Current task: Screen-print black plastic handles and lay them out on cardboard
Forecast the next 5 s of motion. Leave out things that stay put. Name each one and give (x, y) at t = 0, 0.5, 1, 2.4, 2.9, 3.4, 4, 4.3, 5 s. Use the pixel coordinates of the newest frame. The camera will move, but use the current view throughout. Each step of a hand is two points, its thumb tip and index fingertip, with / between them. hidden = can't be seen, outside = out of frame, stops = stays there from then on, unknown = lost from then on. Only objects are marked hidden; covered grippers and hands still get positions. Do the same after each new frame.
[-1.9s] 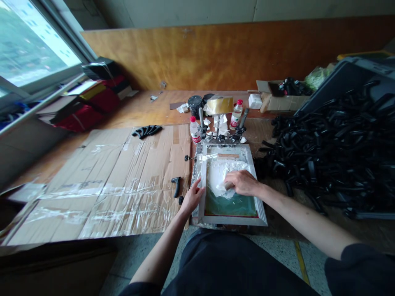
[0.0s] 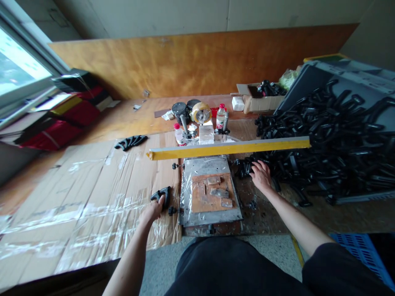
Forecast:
aluminium screen-printing frame: (219, 148) (219, 148) (218, 187) (224, 169) (222, 150) (222, 150) (225, 148) (223, 186) (218, 186)
ink-covered squeegee: (206, 135) (206, 135) (206, 135) (206, 135) (206, 135) (206, 135) (206, 135) (206, 135) (209, 197)
black plastic handle: (248, 169) (211, 188) hidden hidden (202, 196) (180, 200) (148, 205) stops
black plastic handle: hidden hidden hidden hidden hidden (247, 164) (210, 187) hidden hidden
right hand: (252, 173)/(249, 170) (209, 188)/(213, 185) (239, 160)/(240, 155) (243, 141)/(242, 142) (211, 193)/(212, 195) (246, 167)/(249, 162) (214, 190)/(207, 188) (246, 166)/(240, 164) (218, 196)/(218, 200)

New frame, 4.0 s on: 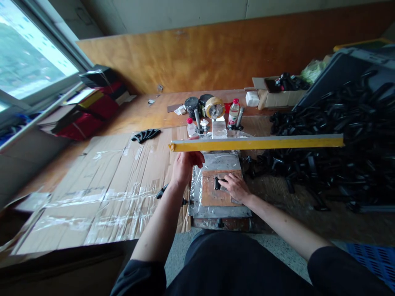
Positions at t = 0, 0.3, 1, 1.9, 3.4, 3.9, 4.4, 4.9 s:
aluminium screen-printing frame: (239, 144) (233, 183) (228, 182) (242, 162) (244, 141) (230, 185) stops
ink-covered squeegee: (219, 130) (219, 130) (224, 192) (219, 139) (219, 139) (219, 139) (224, 191) (224, 185)
black plastic handle: (221, 183) hidden hidden (156, 200) stops
left hand: (183, 143)/(201, 145) (197, 177)/(200, 174) (203, 187)/(201, 182) (184, 155)/(194, 154) (178, 156)/(186, 156) (199, 185)/(198, 177) (203, 188)/(200, 181) (203, 188)/(200, 180)
right hand: (224, 186)/(218, 184) (259, 164)/(253, 162) (229, 192)/(229, 196) (257, 143)/(255, 145) (219, 184)/(222, 182) (243, 155)/(244, 147) (231, 188)/(228, 191) (222, 183)/(219, 180)

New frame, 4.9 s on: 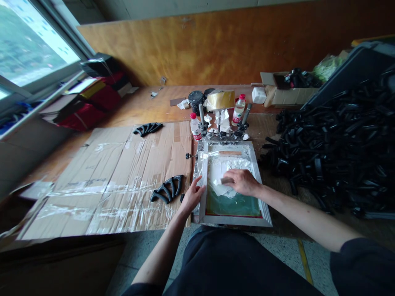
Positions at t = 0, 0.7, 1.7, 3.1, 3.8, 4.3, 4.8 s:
aluminium screen-printing frame: (232, 181) (250, 148) (250, 148) (250, 148) (250, 148) (250, 148) (238, 179)
ink-covered squeegee: (227, 184) (224, 129) stops
black plastic handle: (179, 183) (179, 183) (179, 183) (159, 150) (155, 139) stops
black plastic handle: (172, 187) (172, 187) (172, 187) (151, 149) (150, 139) stops
black plastic handle: (166, 191) (166, 191) (166, 191) (145, 150) (144, 140) stops
black plastic handle: (159, 196) (159, 196) (159, 196) (136, 150) (139, 142) stops
black plastic handle: hidden (225, 180) (155, 200) (133, 156) (132, 144) stops
black plastic handle: hidden hidden (256, 166) (227, 181) stops
left hand: (205, 185)/(202, 177) (199, 156)/(207, 156) (160, 198)/(159, 203) (156, 159)/(153, 155) (154, 154)/(147, 151) (166, 162)/(166, 159) (195, 168)/(202, 169)
right hand: (225, 182)/(221, 178) (232, 179)/(235, 179) (253, 170)/(255, 163) (182, 195)/(180, 186) (178, 192)/(178, 185) (212, 193)/(208, 180) (266, 158)/(260, 157)

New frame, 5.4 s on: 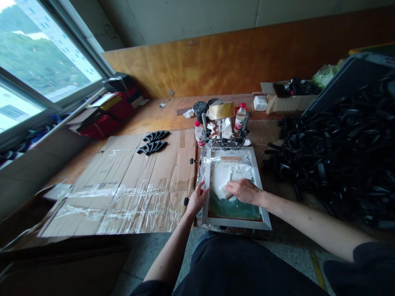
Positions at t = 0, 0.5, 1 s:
aluminium screen-printing frame: (233, 186) (234, 186) (247, 149)
ink-covered squeegee: (227, 192) (229, 189) (223, 133)
left hand: (207, 188)/(205, 182) (208, 188)/(205, 182) (191, 146)/(200, 144)
right hand: (233, 188)/(229, 191) (228, 189)/(225, 189) (253, 156)/(253, 160)

